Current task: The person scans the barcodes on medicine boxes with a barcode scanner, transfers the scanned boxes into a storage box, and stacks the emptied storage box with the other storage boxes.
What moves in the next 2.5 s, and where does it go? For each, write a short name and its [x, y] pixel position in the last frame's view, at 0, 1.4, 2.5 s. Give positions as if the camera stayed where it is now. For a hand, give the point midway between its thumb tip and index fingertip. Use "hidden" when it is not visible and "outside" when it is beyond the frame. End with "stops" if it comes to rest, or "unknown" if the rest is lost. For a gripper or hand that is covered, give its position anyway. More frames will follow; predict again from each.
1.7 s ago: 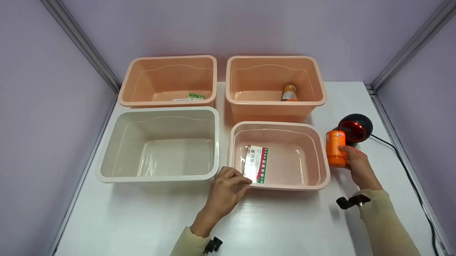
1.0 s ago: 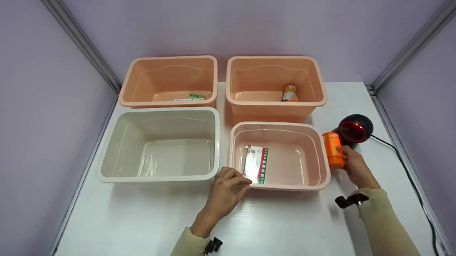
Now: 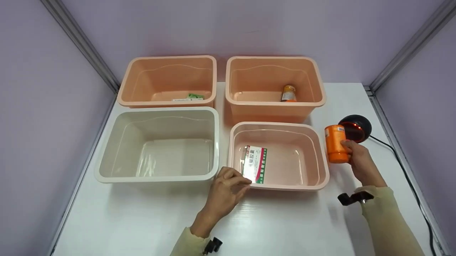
orange plastic medicine bottle: hidden [334, 120] [325, 101]

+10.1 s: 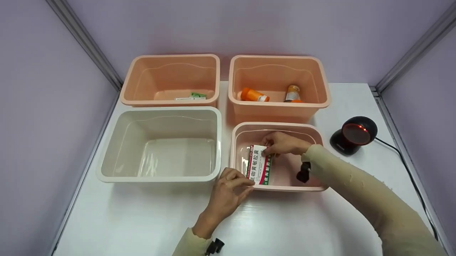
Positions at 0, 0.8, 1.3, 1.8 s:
white medicine box with red and green stripes: [259, 165] [262, 161] [266, 153] [271, 147]
right hand: [262, 152] [266, 146] [273, 139] [281, 135]

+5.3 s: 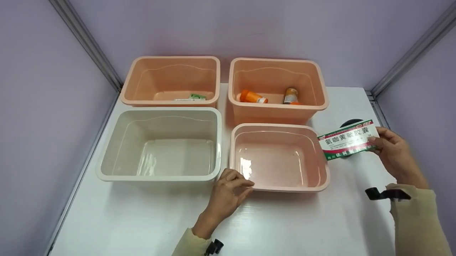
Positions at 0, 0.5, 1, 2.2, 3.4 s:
white medicine box with red and green stripes: [349, 140] [351, 144] [353, 149] [341, 156] [343, 155]

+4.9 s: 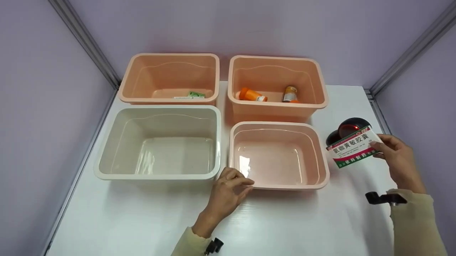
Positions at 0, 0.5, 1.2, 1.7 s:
white medicine box with red and green stripes: [355, 147] [359, 137] [350, 124] [330, 115]
right hand: [370, 139] [374, 128] [364, 114] [343, 105]

